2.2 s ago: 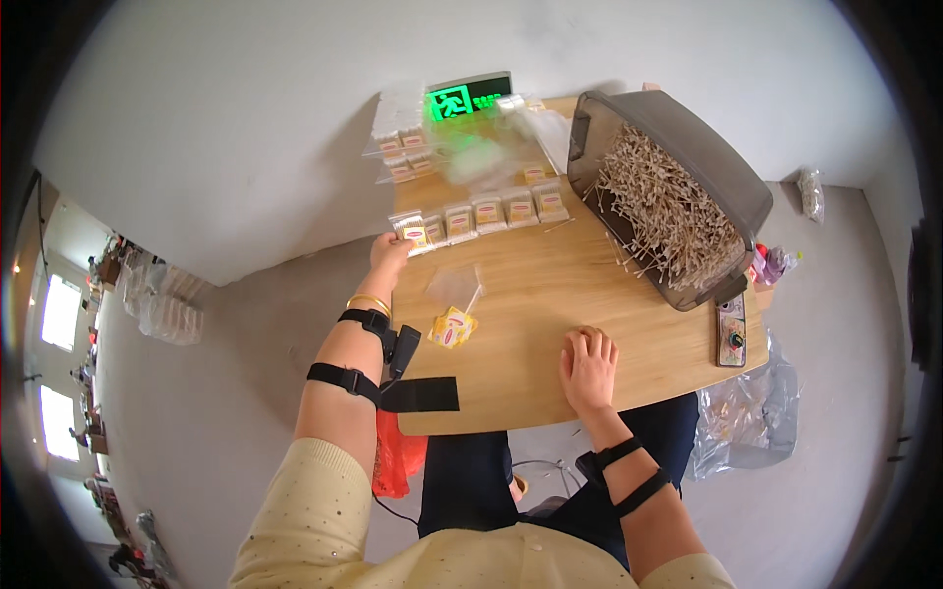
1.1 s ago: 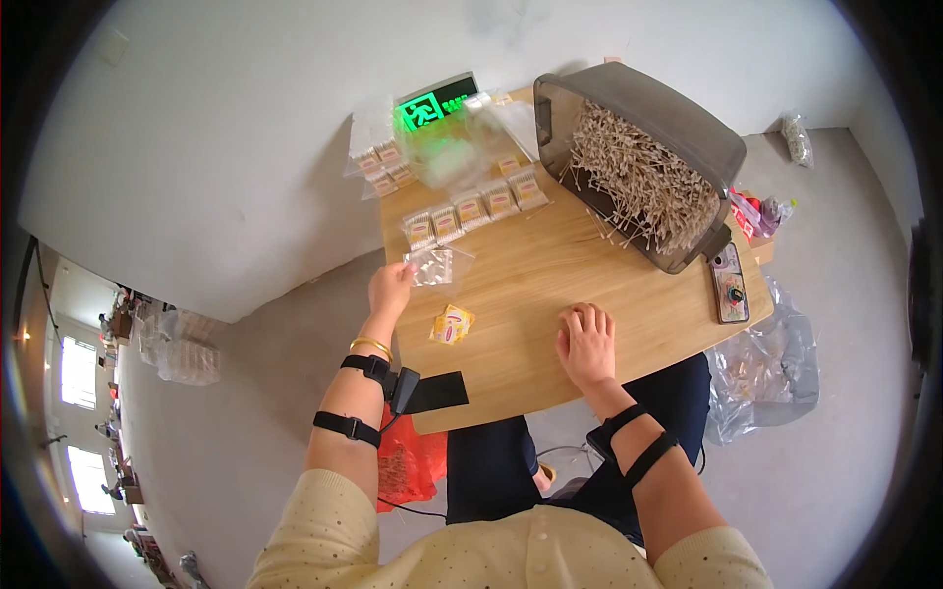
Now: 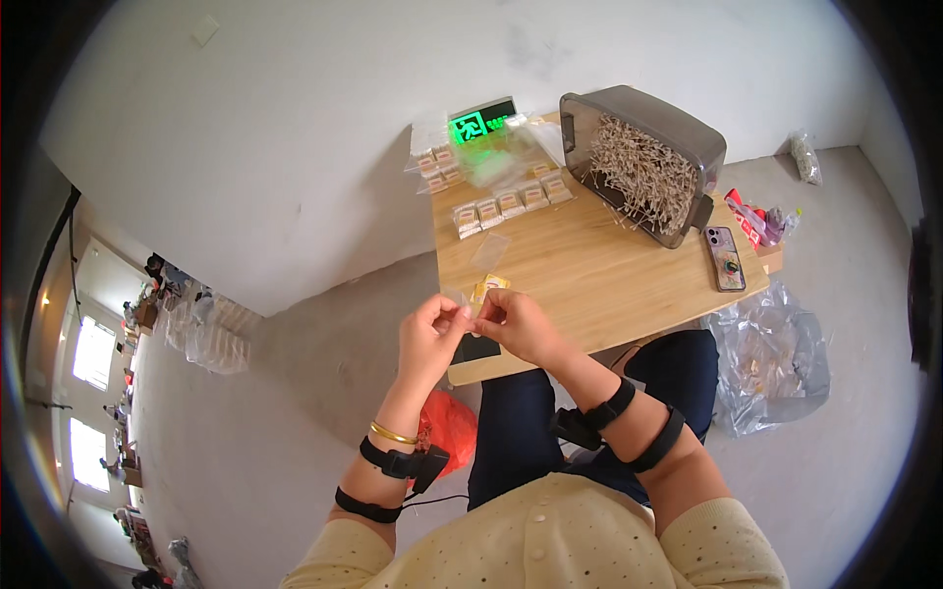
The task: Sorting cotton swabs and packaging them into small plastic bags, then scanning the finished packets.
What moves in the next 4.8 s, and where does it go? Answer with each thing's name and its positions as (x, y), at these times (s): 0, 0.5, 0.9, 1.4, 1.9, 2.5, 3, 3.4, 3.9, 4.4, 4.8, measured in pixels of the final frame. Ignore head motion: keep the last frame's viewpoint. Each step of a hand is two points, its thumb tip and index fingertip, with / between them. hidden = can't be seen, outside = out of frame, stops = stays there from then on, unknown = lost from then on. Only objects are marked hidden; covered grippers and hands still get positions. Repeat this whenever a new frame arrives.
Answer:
small clear plastic bag: (470, 306) (462, 318) (455, 332) (444, 347) (428, 352) (419, 363) (425, 356) (443, 352) stops
left hand: (465, 310)/(461, 318) (454, 327)/(455, 339) (445, 343)/(436, 330) (467, 366)/(448, 308) (450, 367)/(434, 335) (431, 377)/(422, 352) (437, 373)/(434, 341) (451, 369)/(451, 334) (509, 344)/(497, 306) (558, 329)/(547, 295) (551, 334)/(542, 298)
right hand: (466, 323)/(485, 326) (451, 348)/(471, 345) (463, 325)/(480, 328) (456, 343)/(469, 344) (466, 344)/(473, 353) (523, 329)/(523, 346) (525, 331)/(523, 347) (524, 336)/(522, 352) (546, 323)/(546, 333) (639, 248)/(647, 224) (634, 217)/(648, 202)

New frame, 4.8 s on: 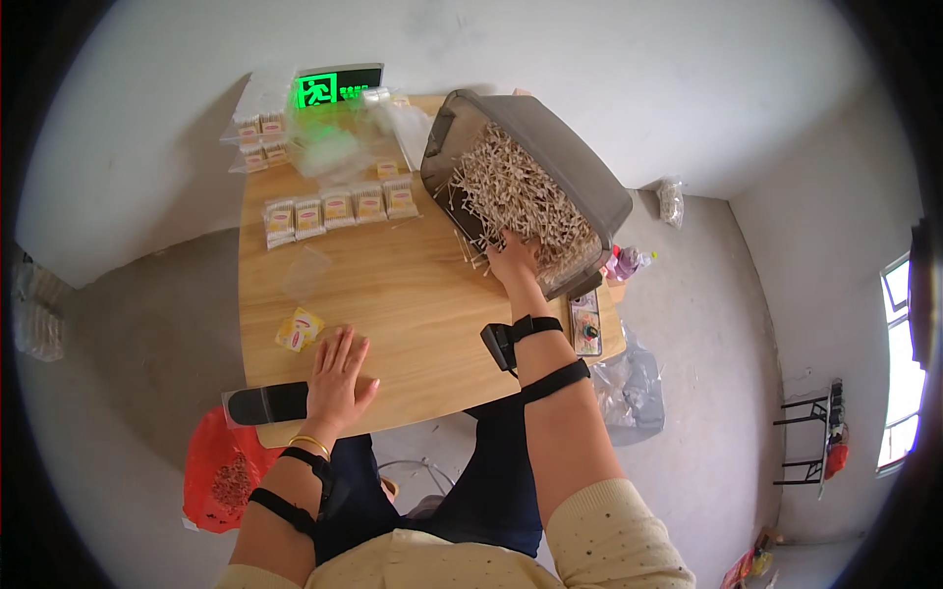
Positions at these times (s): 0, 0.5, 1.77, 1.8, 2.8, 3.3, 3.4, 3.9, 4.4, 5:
bunch of cotton swabs: (501, 244) (472, 269) (407, 301) (407, 302) (394, 332) (386, 340) (386, 341) (379, 348) stops
left hand: (374, 382)/(365, 338) (375, 381)/(366, 338) (377, 383)/(361, 336) (377, 383)/(361, 335) (390, 358)/(380, 319) (381, 355)/(376, 318) (378, 356)/(366, 314) (372, 367)/(359, 334) (367, 369)/(363, 340) (369, 371)/(369, 335)
right hand: (489, 249)/(508, 232) (458, 289)/(480, 265) (420, 315)/(405, 282) (421, 315)/(410, 286) (419, 341)/(419, 326) (409, 345)/(408, 332) (413, 344)/(412, 325) (401, 352)/(391, 322) (409, 346)/(401, 323) (399, 337)/(394, 312)

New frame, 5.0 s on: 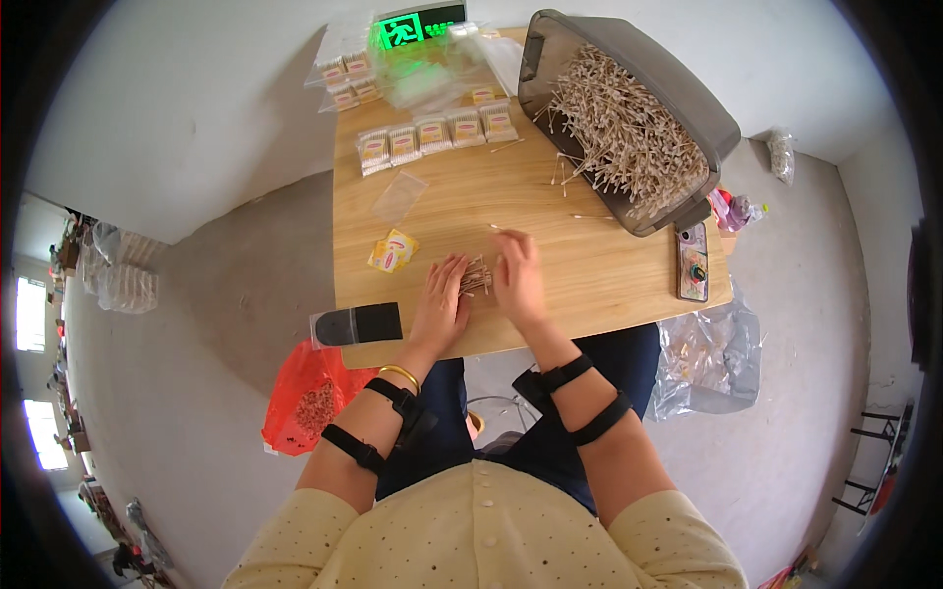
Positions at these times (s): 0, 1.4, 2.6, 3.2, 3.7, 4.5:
left hand: (464, 297)/(465, 258) (468, 309)/(458, 266) (487, 313)/(466, 263) (486, 331)/(472, 276) (485, 291)/(467, 238) (483, 303)/(459, 251)
right hand: (498, 262)/(492, 236) (491, 255)/(491, 255) (512, 284)/(518, 269) stops

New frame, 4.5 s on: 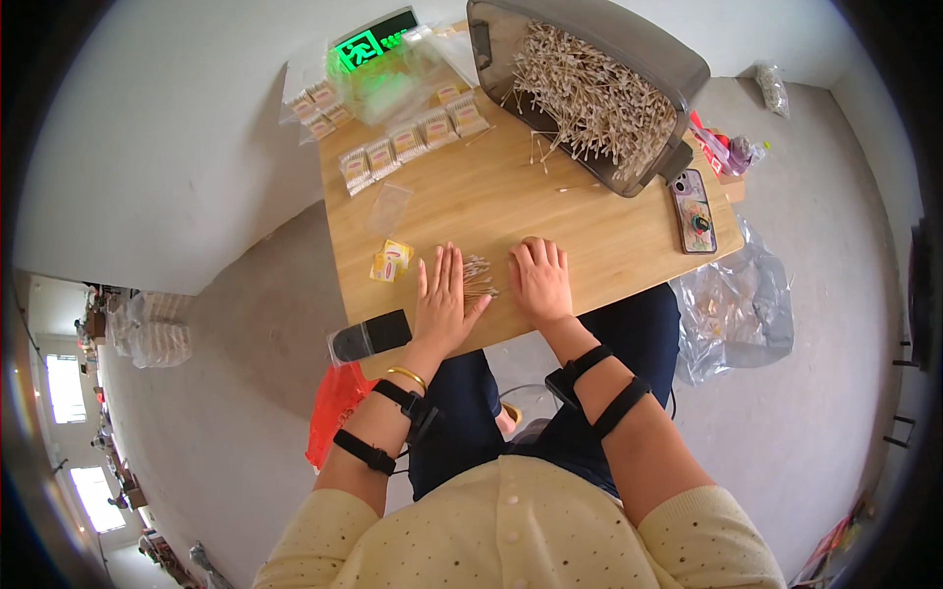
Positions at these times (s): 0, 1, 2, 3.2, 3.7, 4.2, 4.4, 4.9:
bunch of cotton swabs: (471, 275) (475, 279) (470, 272) (472, 280) (467, 274) (456, 263) (465, 276) (473, 271)
left hand: (487, 296)/(455, 250) (495, 314)/(461, 264) (501, 318)/(467, 269) (498, 320)/(463, 271) (480, 298)/(440, 253) (461, 272)/(434, 241) (455, 274)/(430, 240) (493, 285)/(459, 243)
right hand: (511, 266)/(515, 252) (511, 265)/(516, 253) (510, 265)/(515, 252) (512, 264)/(517, 253) (514, 261)/(517, 250) (467, 267)/(463, 239) (490, 252)/(484, 227) (504, 243)/(499, 224)

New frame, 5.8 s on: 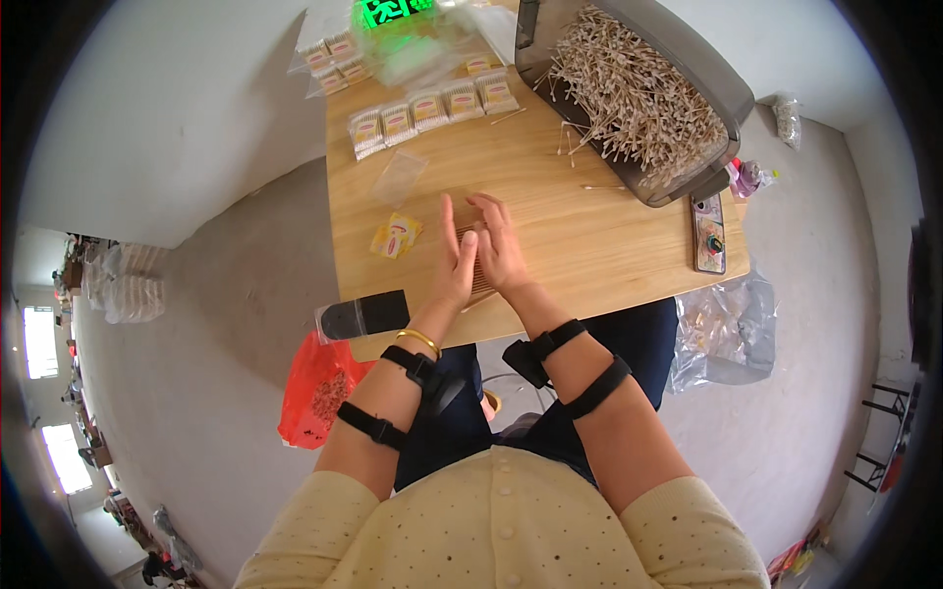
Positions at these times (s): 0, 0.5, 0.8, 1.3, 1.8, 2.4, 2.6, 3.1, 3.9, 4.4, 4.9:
bunch of cotton swabs: (477, 264) (477, 259) (473, 258) (480, 256) (480, 258) (477, 260) (478, 260) (479, 260) (479, 266) (479, 284) (482, 283)
left hand: (481, 237)/(449, 196) (484, 309)/(460, 226) (444, 275)/(426, 233) (436, 282)/(433, 256) stops
right hand: (478, 227)/(472, 199) (531, 258)/(520, 234) (507, 300)/(498, 278) (495, 306)/(483, 289) (492, 301)/(484, 286) (491, 289)/(484, 277) (491, 287)/(484, 274) (493, 283)/(485, 271) (492, 273)/(481, 263) (496, 267)/(483, 261) (506, 276)/(497, 249)

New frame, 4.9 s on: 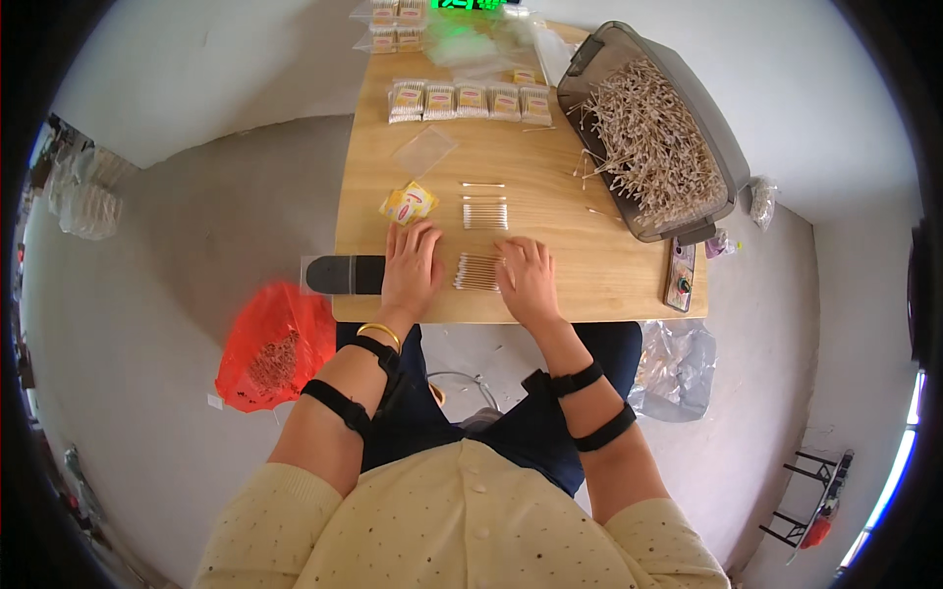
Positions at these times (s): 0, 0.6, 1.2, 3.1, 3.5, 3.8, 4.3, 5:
bunch of cotton swabs: (476, 271) (469, 272) (464, 269) (462, 270) (426, 271) (376, 272) (368, 272) (358, 272)
yellow label card: hidden hidden (411, 202) (465, 266) (428, 268) (375, 268) (366, 267) (353, 265)
left hand: (433, 260)/(438, 232) (480, 302)/(451, 245) (449, 283)/(424, 234) (392, 241)/(374, 239) (352, 273)/(338, 270) (353, 273)/(342, 275) stops
right hand: (500, 270)/(498, 243) (459, 299)/(490, 251) (451, 297)/(487, 246) (448, 298)/(483, 249) (414, 303)/(445, 247) (364, 303)/(391, 246) unknown

